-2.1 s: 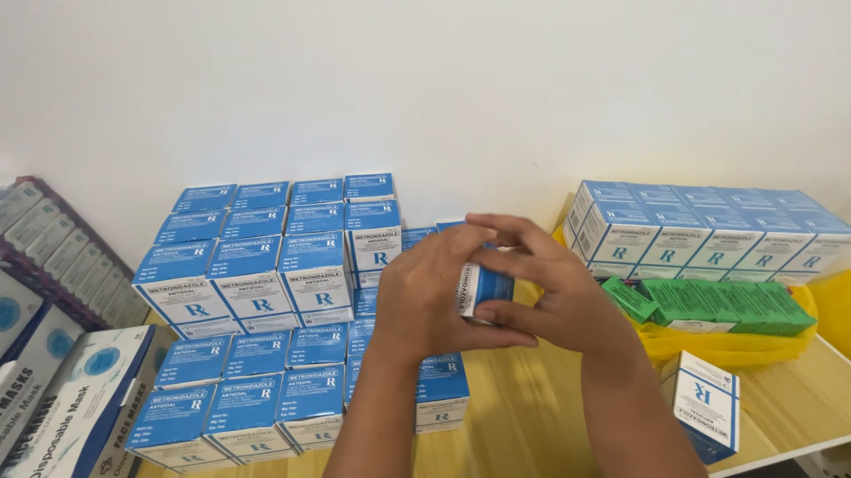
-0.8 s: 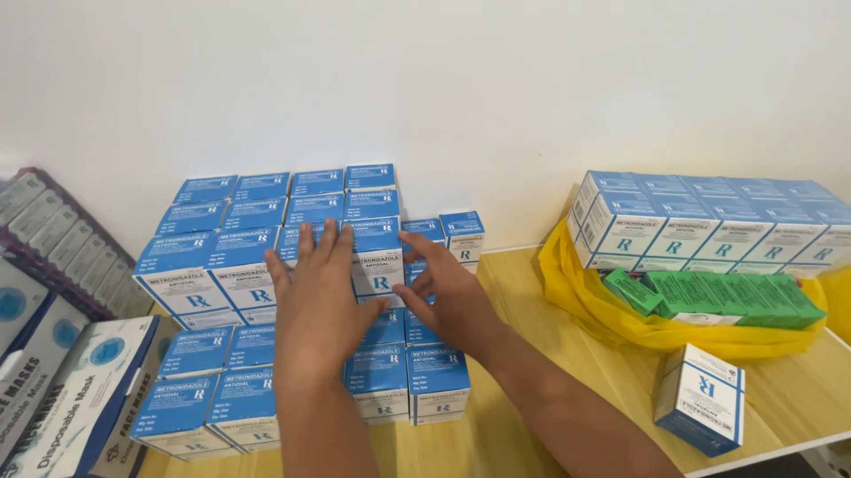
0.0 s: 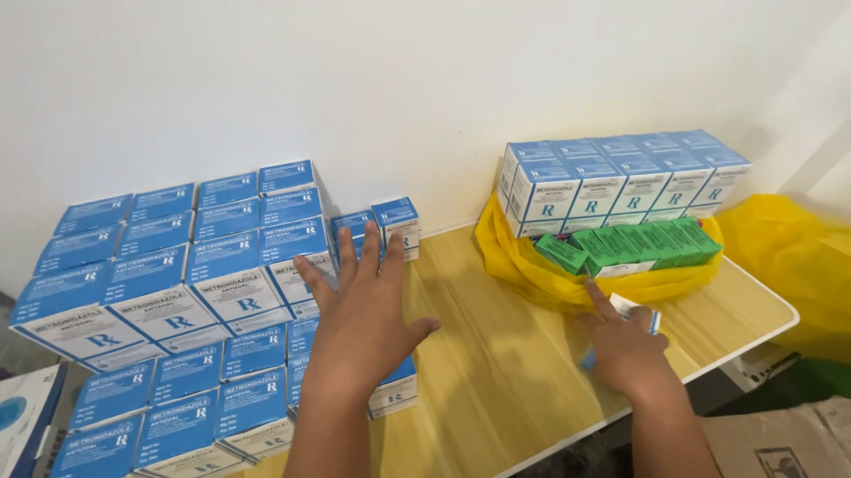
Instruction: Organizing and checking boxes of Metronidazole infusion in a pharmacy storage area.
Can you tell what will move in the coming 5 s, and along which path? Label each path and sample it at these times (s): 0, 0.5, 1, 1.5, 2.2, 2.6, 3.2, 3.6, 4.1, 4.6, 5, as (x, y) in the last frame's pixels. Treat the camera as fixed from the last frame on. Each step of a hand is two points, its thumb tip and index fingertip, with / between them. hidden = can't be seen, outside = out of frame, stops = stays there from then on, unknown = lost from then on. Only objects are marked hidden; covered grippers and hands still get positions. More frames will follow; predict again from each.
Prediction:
blue and white Metronidazole box: (622, 329) (470, 363) (286, 321) (300, 272) (283, 240) (282, 256) (281, 262) (310, 249) (321, 247) (320, 269) (325, 256)
left hand: (435, 330)/(393, 231) (448, 336)/(415, 227) (423, 290)/(389, 170) (415, 257)/(397, 193) (397, 233)/(392, 191) (424, 255)/(369, 200) (422, 270)/(373, 194) (418, 264)/(367, 211) (421, 278)/(389, 201) (444, 296)/(427, 197) (434, 299)/(416, 194)
right hand: (598, 376)/(574, 323) (501, 376)/(463, 321) (437, 325)/(428, 210) (418, 292)/(407, 197) (434, 245)/(419, 168) (436, 212)/(431, 200) (440, 306)/(418, 209) (415, 305)/(410, 230) (415, 308)/(408, 199) (437, 291)/(418, 232) (468, 259)/(466, 214)

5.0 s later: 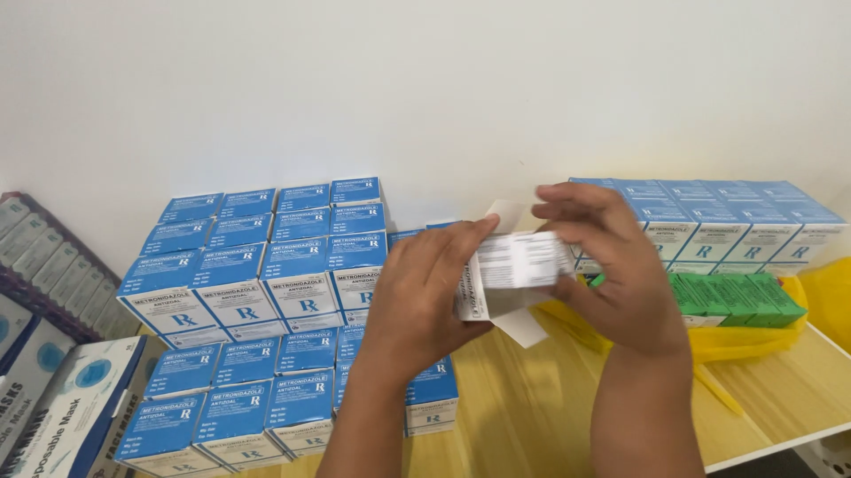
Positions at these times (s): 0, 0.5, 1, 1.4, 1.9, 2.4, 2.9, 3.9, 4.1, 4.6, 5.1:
blue and white Metronidazole box: (476, 281) (481, 287) (477, 284) (464, 269) (466, 264) (474, 266) (482, 260) (490, 249) (496, 235) (417, 223) (402, 201)
left hand: (495, 321)/(492, 218) (497, 326)/(500, 223) (487, 330)/(495, 221) (485, 317)/(461, 202) (504, 293)/(447, 197) (489, 291)/(472, 243) (485, 263)/(464, 195) (499, 312)/(446, 210) (430, 314)/(382, 203) (415, 313)/(369, 223) (418, 309)/(369, 225)
right hand: (535, 285)/(538, 241) (516, 297)/(511, 252) (501, 311)/(495, 247) (497, 383)/(481, 260) (477, 290)/(503, 212) (548, 241)/(543, 181) (486, 265)/(481, 208) (494, 261)/(502, 200) (496, 255)/(498, 198) (416, 263)/(421, 197) (408, 236)/(411, 181)

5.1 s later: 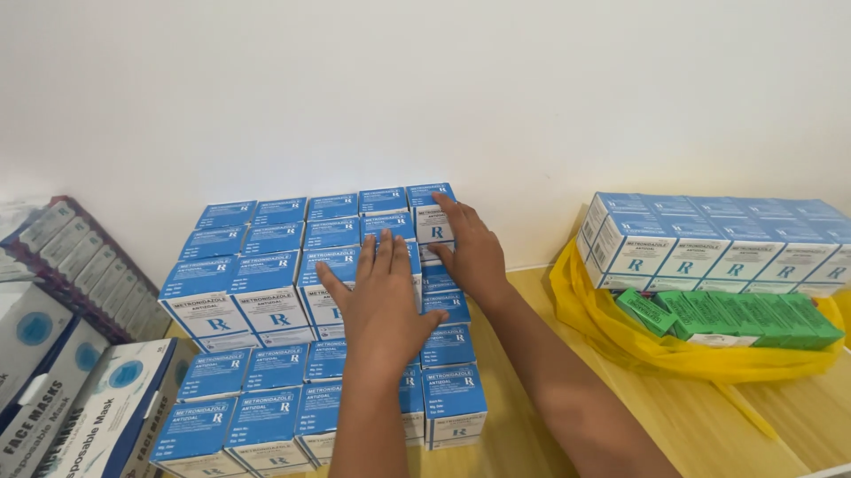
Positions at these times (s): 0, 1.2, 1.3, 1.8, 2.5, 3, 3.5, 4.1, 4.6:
blue and white Metronidazole box: (431, 215) (441, 195) stops
blue and white Metronidazole box: hidden (455, 250) (452, 246) (445, 246) (469, 231) stops
shrink-wrapped pack of Metronidazole boxes: (718, 243) (718, 243) (718, 243) (718, 243) (752, 246) (760, 251) (743, 226) (704, 223) (628, 240)
left hand: (447, 322)/(399, 238) (439, 312)/(404, 234) (441, 314)/(406, 235) (397, 293)/(397, 233) (481, 294)/(454, 216) (564, 350)/(564, 281) (567, 338)/(565, 271) (622, 327)/(633, 145) (570, 320)/(534, 180)
right hand: (433, 249)/(439, 195) (468, 262)/(461, 218) (455, 271)/(448, 216) (448, 278)/(468, 205) (612, 249)/(634, 205) (630, 310)/(630, 221) (644, 284)/(649, 193) (646, 280)/(699, 132) (576, 325)/(575, 186)

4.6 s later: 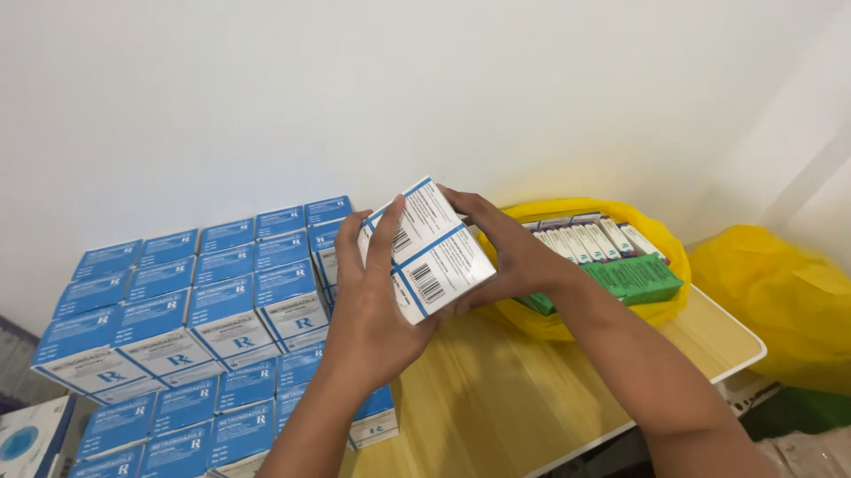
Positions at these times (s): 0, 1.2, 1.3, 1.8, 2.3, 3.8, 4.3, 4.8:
shrink-wrapped pack of Metronidazole boxes: (432, 248) (459, 263) (460, 262) (476, 261) (473, 262) (468, 247) (466, 239) (466, 239)
yellow plastic bag of medicine boxes: (592, 270) (625, 285) (626, 284) (634, 293) (644, 299) (650, 303) (642, 317) (556, 339)
left hand: (446, 312)/(390, 192) (456, 316)/(367, 235) (459, 313)/(370, 230) (471, 317)/(387, 248) (454, 325)/(385, 252) (437, 318)/(468, 257) (505, 419)/(505, 344) outside/(574, 379)
right hand: (460, 313)/(443, 189) (693, 283)/(730, 278) (695, 287)/(728, 283) (712, 315)/(739, 331) (715, 324)/(746, 341) (712, 337)/(744, 350) (689, 329)/(735, 328) (572, 403)/(581, 421)

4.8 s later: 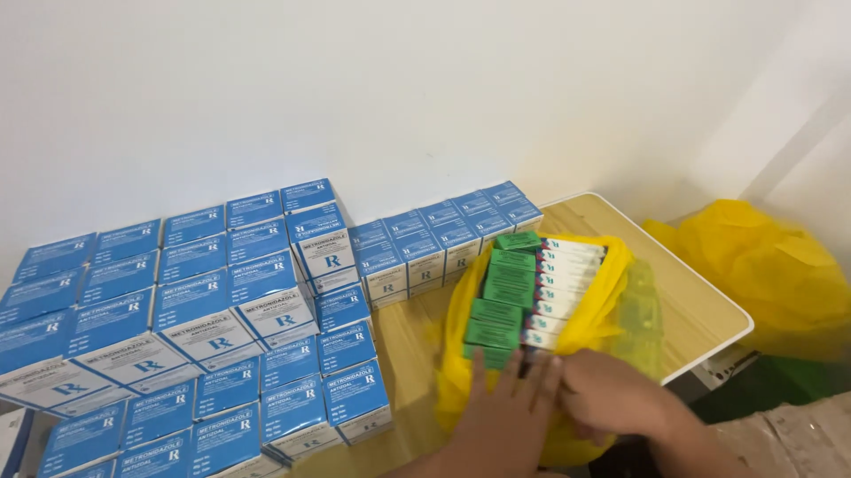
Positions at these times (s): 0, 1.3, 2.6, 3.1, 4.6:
yellow plastic bag of medicine boxes: (543, 325) (510, 323) (490, 326) stops
blue and white Metronidazole box: hidden (501, 376) (482, 371) (411, 294) (374, 308)
left hand: (571, 469)/(562, 365) (486, 433)/(488, 408) (502, 406)/(460, 339) (435, 329)/(370, 231) (406, 344)/(348, 256)
right hand: (559, 387)/(568, 404) (538, 415)/(540, 408) (538, 425)/(526, 356) (434, 336)/(397, 255) (408, 321)/(429, 309)

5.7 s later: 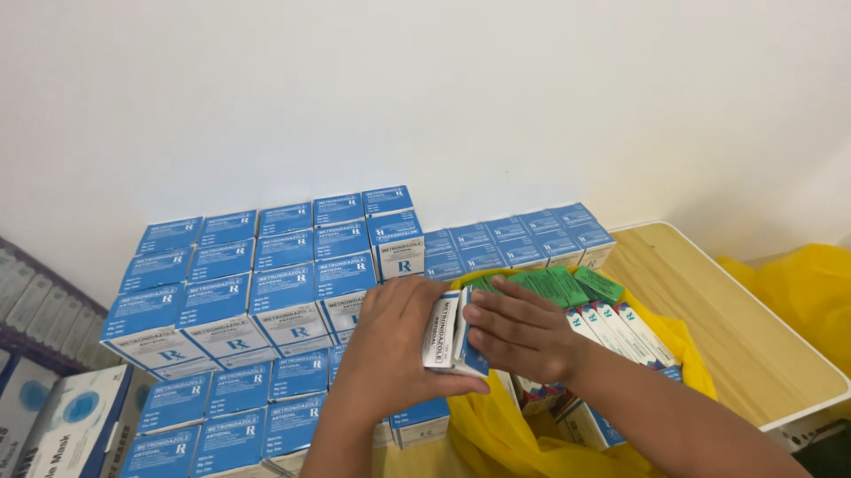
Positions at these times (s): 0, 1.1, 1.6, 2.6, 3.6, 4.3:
yellow plastic bag of medicine boxes: (578, 369) (578, 369) (578, 369) (566, 368) (561, 363) (565, 392)
blue and white Metronidazole box: (452, 335) (458, 347) (462, 308) (410, 287) (408, 280) (408, 280)
blue and white Metronidazole box: (594, 425) (594, 425) (594, 425) (594, 425) (593, 417) (489, 333)
left hand: (487, 393)/(444, 287) (485, 418)/(453, 311) (504, 366)/(445, 273) (519, 409)/(479, 341) (500, 452)/(526, 445) (523, 375)/(485, 285)
right hand: (478, 347)/(472, 331) (478, 351)/(469, 341) (495, 340)/(478, 307) (431, 311)/(429, 254) (631, 466)/(581, 389) (518, 373)/(464, 302)

